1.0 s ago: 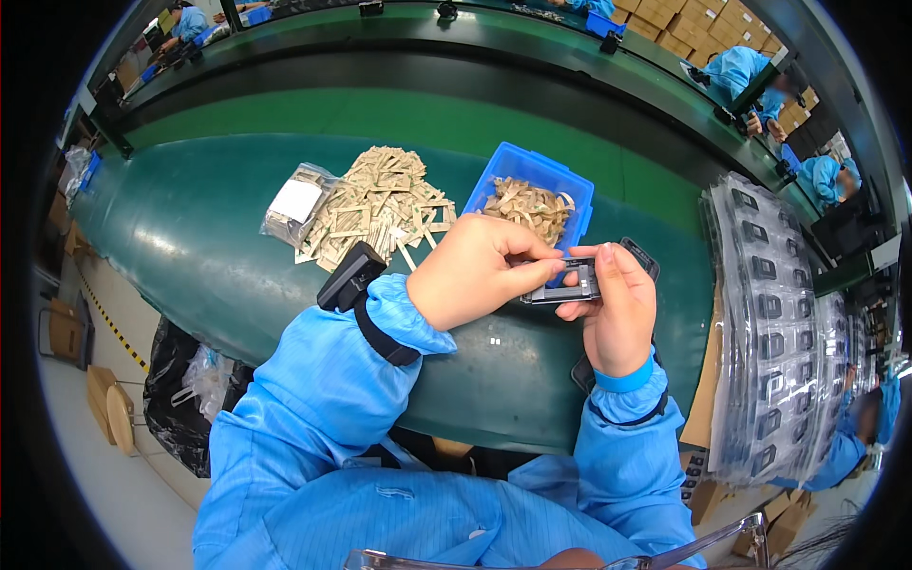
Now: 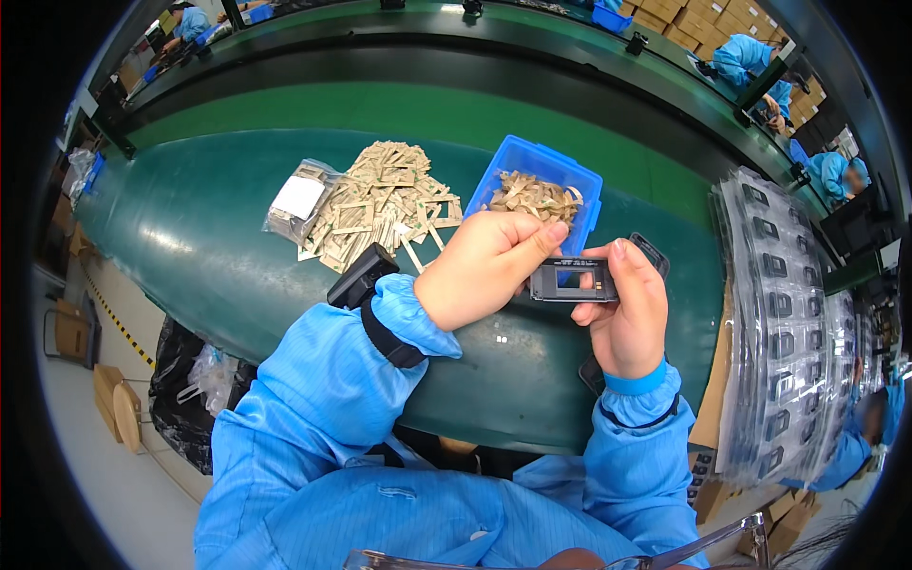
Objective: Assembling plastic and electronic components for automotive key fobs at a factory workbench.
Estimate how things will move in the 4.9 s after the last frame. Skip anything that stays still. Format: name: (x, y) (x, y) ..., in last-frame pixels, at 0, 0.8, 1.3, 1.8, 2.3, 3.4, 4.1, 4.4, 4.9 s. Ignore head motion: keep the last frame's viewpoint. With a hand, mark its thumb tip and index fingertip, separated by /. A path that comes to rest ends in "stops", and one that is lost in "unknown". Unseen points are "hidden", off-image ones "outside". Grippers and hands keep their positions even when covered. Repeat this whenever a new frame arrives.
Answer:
black key fob shell: (573, 281) (651, 254) stops
rectangular adhesive gasket: (422, 248) (422, 248) (430, 249) (544, 288) (567, 284) (567, 263) (589, 248) (577, 263) (566, 263)
left hand: (563, 228)/(555, 265) (432, 163)/(421, 156) (422, 226)/(417, 219) (536, 275)/(536, 257) (557, 276)/(558, 261) (524, 221)/(522, 212) (540, 275)/(553, 261) (550, 278)/(555, 265) (552, 268)/(548, 263)
right hand: (621, 243)/(590, 254) (666, 232)/(666, 238) (661, 246)/(669, 235) (565, 280)/(561, 260) (576, 275)/(571, 271) (583, 261)/(575, 261) (609, 247)/(592, 249) (605, 249)/(588, 244) (584, 275)/(587, 266)

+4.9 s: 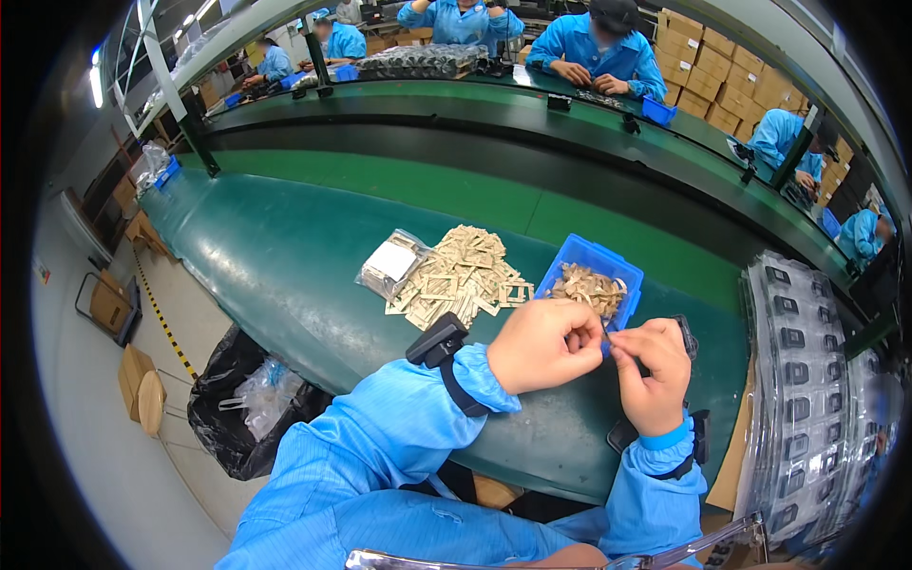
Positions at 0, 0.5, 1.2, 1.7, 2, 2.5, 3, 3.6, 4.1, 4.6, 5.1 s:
rectangular adhesive gasket: (606, 339) (618, 339) (602, 334) (712, 319) (615, 439) (606, 446) (602, 444) (599, 445) (593, 447) stops
black key fob shell: (621, 436) (621, 436) (621, 436) (628, 444) (608, 445) (604, 447) (605, 446) (605, 447) (600, 449) stops
left hand: (594, 343)/(591, 339) (591, 327)/(603, 310) (583, 320)/(596, 309) (604, 445)/(633, 422) (575, 460)/(603, 418) (570, 455)/(598, 428) (569, 452)/(593, 438) (565, 455)/(583, 449) (576, 442)/(603, 429) (576, 447)/(606, 435) (580, 461)/(607, 436)
right hand: (619, 350)/(622, 342) (630, 338)/(635, 328) (629, 350)/(617, 339) (712, 357)/(733, 344) (627, 455)/(643, 442) (615, 460)/(627, 449) (612, 461)/(624, 449) (607, 464)/(623, 447) (613, 472)/(617, 462) (605, 475)/(607, 470) (596, 455)/(616, 461)

